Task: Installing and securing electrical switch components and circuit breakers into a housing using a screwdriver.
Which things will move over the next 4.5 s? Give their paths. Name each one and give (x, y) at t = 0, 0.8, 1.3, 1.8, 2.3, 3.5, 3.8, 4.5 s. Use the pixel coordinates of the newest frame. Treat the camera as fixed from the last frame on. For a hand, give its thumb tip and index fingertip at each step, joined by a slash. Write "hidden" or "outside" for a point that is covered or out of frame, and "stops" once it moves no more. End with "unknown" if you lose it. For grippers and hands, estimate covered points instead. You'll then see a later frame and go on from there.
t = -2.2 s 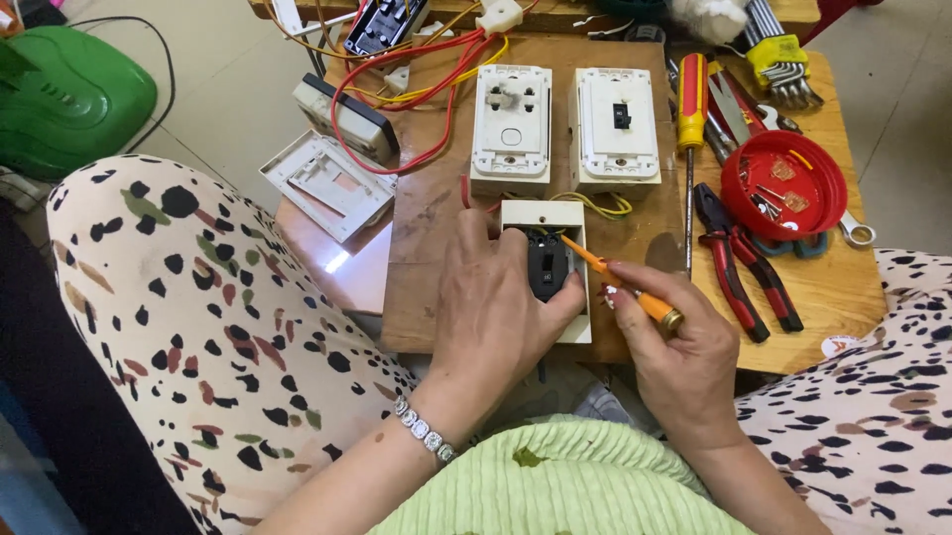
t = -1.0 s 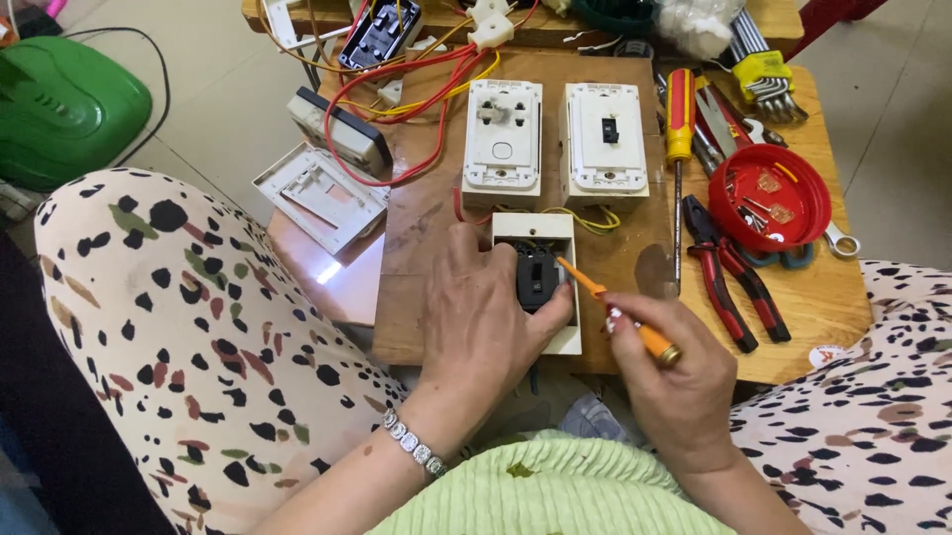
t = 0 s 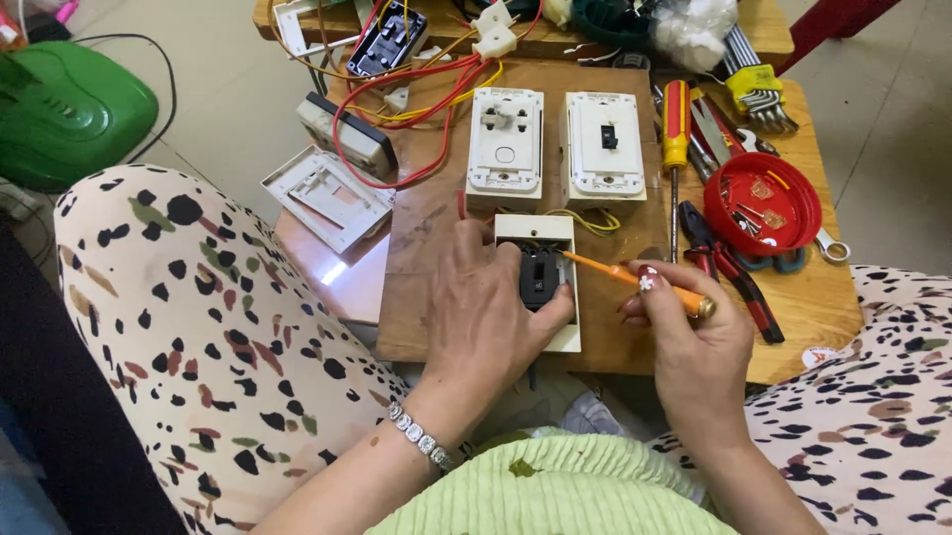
orange tester screwdriver: (637, 279) (644, 252) (617, 218) (602, 215) (607, 218) (651, 208) (669, 227) (654, 274)
black circuit breaker: (538, 276) (540, 275) (540, 274) (540, 273) (542, 274) (536, 269) (533, 264) (529, 257)
left hand: (561, 287)/(511, 267) (573, 288)/(509, 270) (571, 290)/(513, 271) (571, 288)/(512, 269) (572, 289)/(514, 271) (558, 276)/(509, 271) (558, 273)/(507, 267) (557, 251)/(499, 267)
right hand: (653, 284)/(635, 270) (648, 238)/(637, 242) (600, 194)/(610, 210) (583, 186)/(600, 198) (597, 208)/(605, 216) (654, 181)/(640, 198) (673, 204)/(651, 215) (654, 253)/(633, 262)

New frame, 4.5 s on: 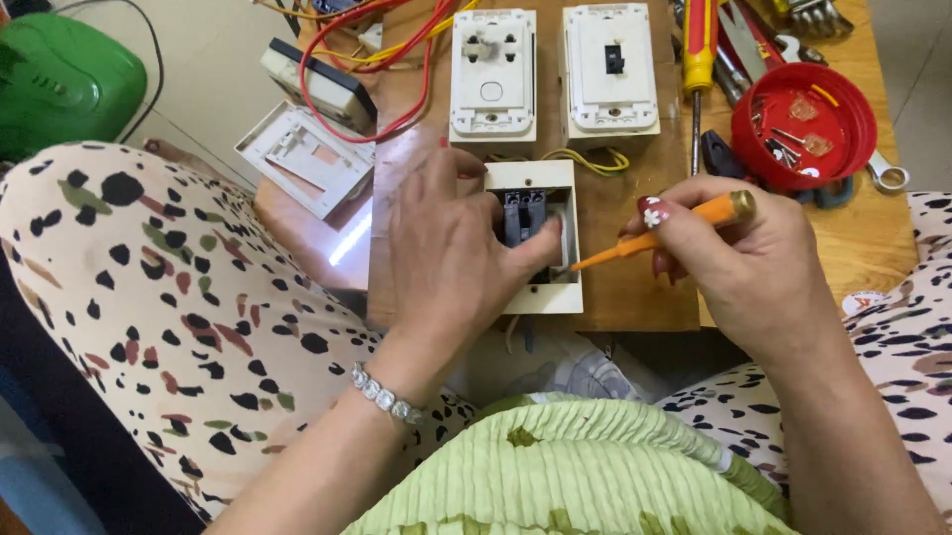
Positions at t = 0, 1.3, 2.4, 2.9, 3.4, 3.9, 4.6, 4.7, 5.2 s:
orange tester screwdriver: (660, 238) (672, 235) (659, 255) (642, 255) (636, 267) (634, 270) (680, 247) (706, 233) (682, 246)
black circuit breaker: (525, 227) (534, 239) (533, 241) (532, 241) (517, 241) (516, 240) (529, 241) (532, 242) (540, 243)
left hand: (554, 219)/(494, 239) (547, 217)/(487, 232) (545, 211)/(486, 235) (545, 209)/(486, 234) (523, 208)/(474, 235) (521, 209)/(474, 235) (539, 214)/(490, 238) (548, 219)/(493, 235) (554, 228)/(498, 229)
right hand: (660, 214)/(637, 225) (700, 201)/(670, 215) (686, 239)/(660, 235) (649, 240)/(621, 251) (664, 255)/(634, 251) (665, 257)/(640, 252) (714, 217)/(674, 232) (748, 197)/(720, 208) (689, 247)/(675, 217)

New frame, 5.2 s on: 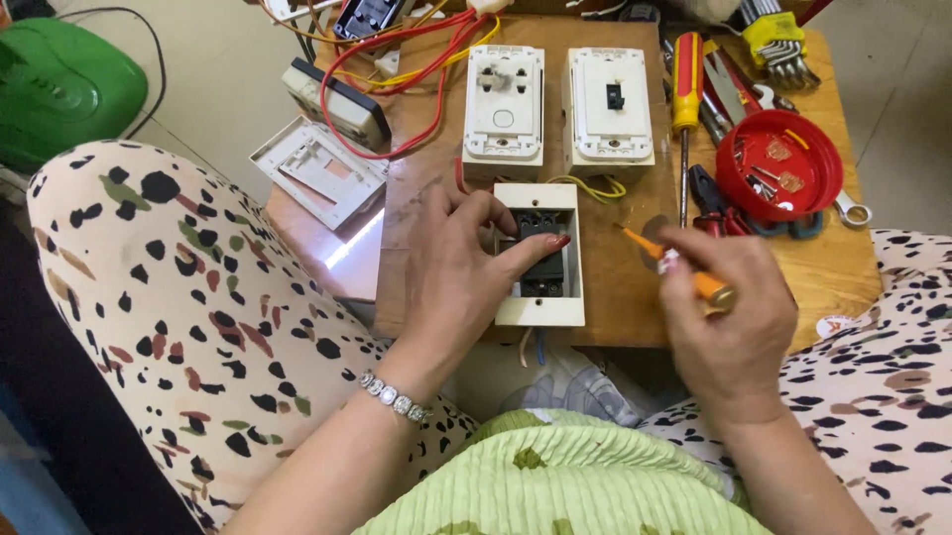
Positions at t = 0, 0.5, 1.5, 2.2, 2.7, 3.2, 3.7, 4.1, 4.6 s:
orange tester screwdriver: (674, 265) (655, 244) (627, 236) stops
left hand: (556, 241)/(502, 240) (546, 251)/(540, 235) (544, 246)/(537, 234) (506, 206)/(499, 189) (472, 186)/(487, 201) (484, 211)/(486, 198) (499, 224)/(489, 188) stops
right hand: (682, 265)/(670, 236) (622, 277)/(639, 234) (603, 275)/(623, 232) (693, 247)/(703, 233) (687, 254)/(696, 252) (689, 249)/(694, 250) (694, 249)/(696, 248) (696, 247)/(698, 246) (699, 242)/(698, 241)

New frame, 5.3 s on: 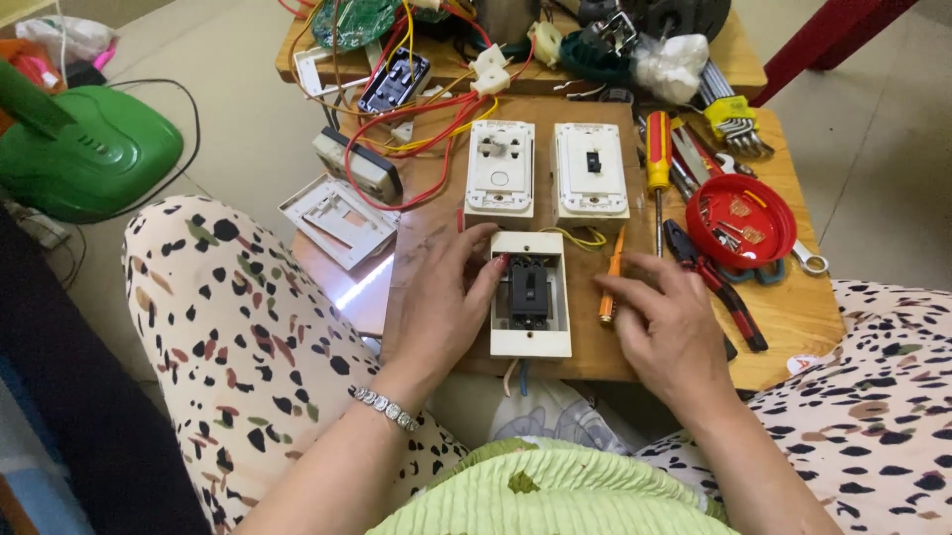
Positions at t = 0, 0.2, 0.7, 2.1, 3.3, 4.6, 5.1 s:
orange tester screwdriver: (613, 273) (615, 274) (610, 290) (645, 240) (618, 119) (614, 128) (630, 123)
left hand: (505, 262)/(495, 224) (503, 262)/(494, 226) (501, 264)/(494, 228) (565, 231)/(569, 223) (600, 161)/(608, 146) (578, 200)/(582, 163) (575, 197)/(582, 164)
right hand: (630, 306)/(596, 280) (614, 315)/(598, 287) (599, 334)/(585, 299) (649, 235)/(651, 186) (629, 107)/(631, 51) (615, 115)/(609, 52) (623, 99)/(645, 56)

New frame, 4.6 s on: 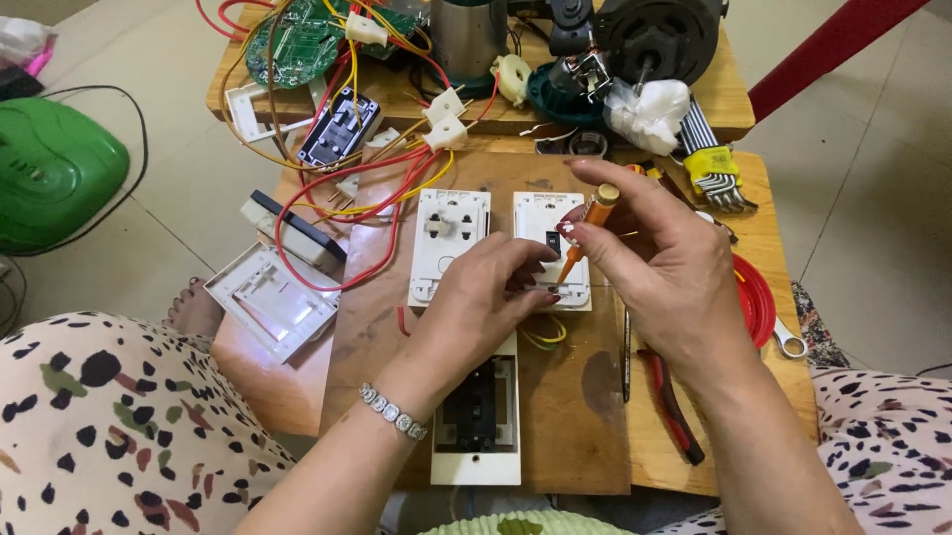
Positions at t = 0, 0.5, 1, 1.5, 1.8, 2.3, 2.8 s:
orange tester screwdriver: (583, 238) (602, 229) (599, 231) (599, 232) (577, 239) stops
left hand: (545, 301)/(550, 261) (541, 299)/(549, 264) (541, 296)/(549, 261) (540, 299)/(548, 265) (542, 302)/(550, 264) (564, 286)/(564, 263) (564, 272)/(565, 260)
right hand: (581, 236)/(577, 165) (593, 213)/(620, 168) (591, 214)/(619, 170) (588, 216)/(624, 174) (557, 233)/(586, 193) (558, 237)/(576, 211) (556, 247)/(550, 229)

